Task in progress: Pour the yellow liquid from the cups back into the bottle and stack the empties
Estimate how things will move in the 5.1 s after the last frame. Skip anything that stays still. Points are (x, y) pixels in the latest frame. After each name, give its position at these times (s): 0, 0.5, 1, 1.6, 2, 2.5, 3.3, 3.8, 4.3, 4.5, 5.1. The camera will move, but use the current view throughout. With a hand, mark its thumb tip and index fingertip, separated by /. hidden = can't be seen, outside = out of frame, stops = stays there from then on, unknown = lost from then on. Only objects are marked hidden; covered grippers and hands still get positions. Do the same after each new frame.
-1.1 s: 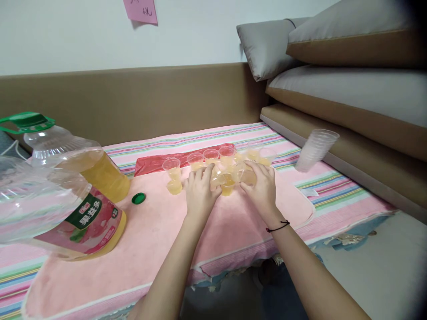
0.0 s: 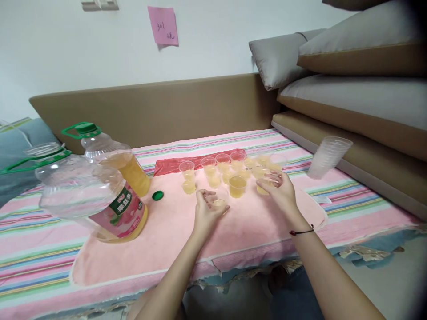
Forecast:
clear plastic cup: (218, 205) (225, 212) (225, 212) (225, 212) (225, 212) (225, 212) (225, 212) (223, 211) (200, 199) (200, 194) (202, 191)
clear plastic cup: (265, 184) (270, 188) (272, 187) (269, 192) (270, 192) (270, 192) (265, 192) (258, 193) (253, 192) (248, 187) (240, 184)
clear plastic cup of yellow liquid: (189, 187) (189, 187) (188, 187) (195, 207) (206, 200) (213, 193) (215, 196) stops
left hand: (227, 205)/(209, 196) (214, 216)/(205, 200) (194, 188)/(178, 180) (200, 212)/(185, 194) (211, 206)/(198, 189) (219, 201)/(205, 184) (221, 223)/(212, 205) (230, 219)/(221, 200) (208, 198)/(197, 187) (208, 195)/(197, 181) (207, 193)/(201, 177)
right hand: (257, 181)/(270, 172) (264, 186)/(277, 175) (266, 185)/(279, 174) (263, 190)/(277, 177) (265, 190)/(277, 177) (265, 190)/(277, 177) (260, 191)/(272, 177) (251, 192)/(264, 178) (243, 190)/(255, 174) (238, 188)/(249, 171) (234, 185)/(239, 170)

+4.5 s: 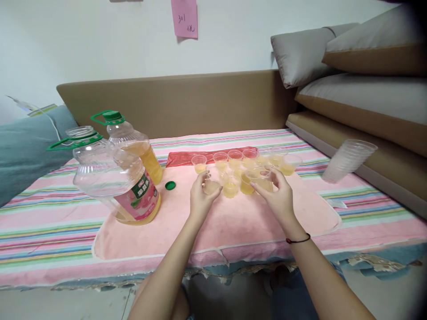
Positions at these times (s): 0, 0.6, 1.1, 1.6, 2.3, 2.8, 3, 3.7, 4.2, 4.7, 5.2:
clear plastic cup: (212, 186) (215, 183) (215, 183) (216, 182) (218, 179) (219, 177) (220, 177) (223, 175) (223, 175) (217, 178) (212, 180)
clear plastic cup: (262, 182) (254, 179) (250, 179) (249, 178) (248, 178) (247, 178) (247, 177) (245, 175) (246, 175) (249, 177) (251, 179)
left hand: (221, 187)/(210, 172) (219, 186)/(215, 169) (219, 186)/(216, 168) (218, 186)/(219, 168) (215, 183)/(225, 168) (215, 181)/(229, 170) (217, 180)/(229, 170) (222, 179)/(234, 172) (223, 177)/(233, 172) (214, 181)/(222, 168) (213, 184)/(215, 167)
right hand: (252, 182)/(264, 167) (247, 179)/(253, 165) (245, 182)/(247, 167) (246, 182)/(246, 166) (247, 182)/(243, 167) (249, 183)/(241, 167) (250, 183)/(240, 168) (251, 181)/(238, 168) (251, 179)/(239, 167) (250, 182)/(243, 167) (251, 184)/(248, 168)

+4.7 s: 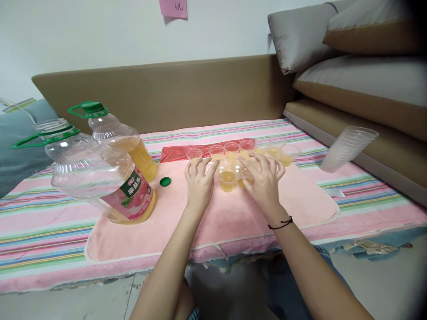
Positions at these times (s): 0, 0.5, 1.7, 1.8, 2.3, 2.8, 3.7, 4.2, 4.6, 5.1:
clear plastic cup: (212, 172) (207, 175) (205, 176) (205, 176) (212, 181) (234, 195) (232, 196) (227, 192) (224, 191) (223, 190)
clear plastic cup: (246, 171) (248, 172) (248, 173) (248, 173) (262, 166) (255, 172) (248, 181) (247, 186) (253, 183) (246, 184)
left hand: (209, 176)/(218, 162) (209, 179)/(210, 162) (207, 180)/(208, 162) (207, 180)/(208, 162) (223, 183)/(211, 166) (245, 203)/(236, 183) (246, 202)/(235, 184) (241, 202)/(229, 182) (239, 201)/(227, 182) (237, 203)/(226, 180)
right hand: (247, 176)/(239, 160) (248, 177)/(244, 161) (250, 179)/(250, 162) (250, 179)/(250, 163) (253, 172)/(264, 152) (253, 174)/(251, 159) (253, 186)/(249, 159) (259, 197)/(255, 161) (265, 189)/(263, 159) (257, 186)/(256, 160)

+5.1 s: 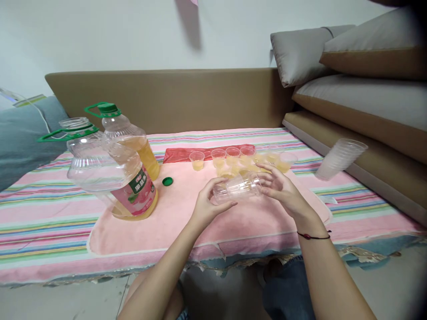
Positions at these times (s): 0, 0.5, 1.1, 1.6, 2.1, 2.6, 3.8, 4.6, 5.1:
clear plastic cup: (225, 190) (227, 193) (229, 193) (279, 165) (354, 123) (345, 138) hidden hidden hidden
clear plastic cup: (247, 186) (241, 190) (241, 190) (294, 164) (364, 113) (351, 131) hidden hidden hidden
clear plastic cup of yellow liquid: (226, 178) (226, 178) (226, 178) (226, 178) (226, 178) (226, 178) (226, 178) (226, 183) (226, 188)
clear plastic cup of yellow liquid: (245, 172) (245, 172) (245, 172) (245, 172) (245, 172) (245, 172) (245, 172) (246, 179) (256, 182)
left hand: (238, 202)/(228, 181) (240, 206)/(231, 183) (241, 208)/(233, 182) (214, 179)/(209, 167) (198, 167)/(192, 164) (195, 170)/(190, 165) (206, 176)/(201, 171) (229, 190)/(219, 176) (199, 193)/(197, 181)
right hand: (257, 188)/(256, 165) (251, 194)/(250, 170) (251, 197)/(250, 171) (308, 172)/(314, 147) (369, 113)/(378, 93) (348, 135)/(346, 119) (271, 179)/(268, 176) (239, 181)/(245, 171) (249, 184)/(256, 170)

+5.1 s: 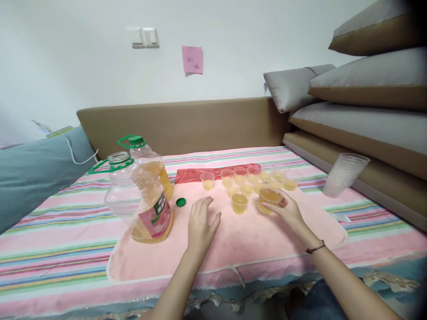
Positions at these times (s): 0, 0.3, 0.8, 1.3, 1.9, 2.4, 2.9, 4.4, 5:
clear plastic cup of yellow liquid: (269, 200) (274, 203) (217, 187) (155, 162) (144, 164) (141, 165) (142, 164) (138, 159) (136, 157)
left hand: (217, 212)/(214, 200) (178, 216)/(163, 205) (149, 223)/(109, 217) (119, 225)/(106, 218) (108, 223)/(118, 212) stops
right hand: (263, 203)/(267, 189) (268, 210)/(271, 190) (203, 194)/(209, 171) (132, 166)/(145, 148) (122, 168)/(131, 152) (119, 170)/(125, 154) (119, 171)/(126, 156) (116, 170)/(121, 155) (116, 169)/(119, 155)

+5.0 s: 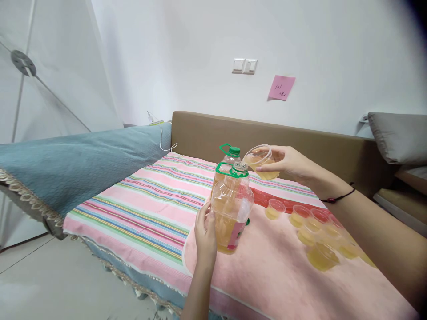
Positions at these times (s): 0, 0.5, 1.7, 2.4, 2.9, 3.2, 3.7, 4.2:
clear plastic cup of yellow liquid: (262, 163) (261, 161) (260, 157) (256, 154) (253, 152) (245, 152) (242, 157) (241, 161)
right hand: (256, 170)/(250, 156) (256, 168)/(249, 156) (254, 165)/(245, 154) (252, 166)/(243, 154) (251, 165)/(239, 152) (247, 166)/(232, 151) (240, 161)/(226, 161) (243, 154)/(225, 163)

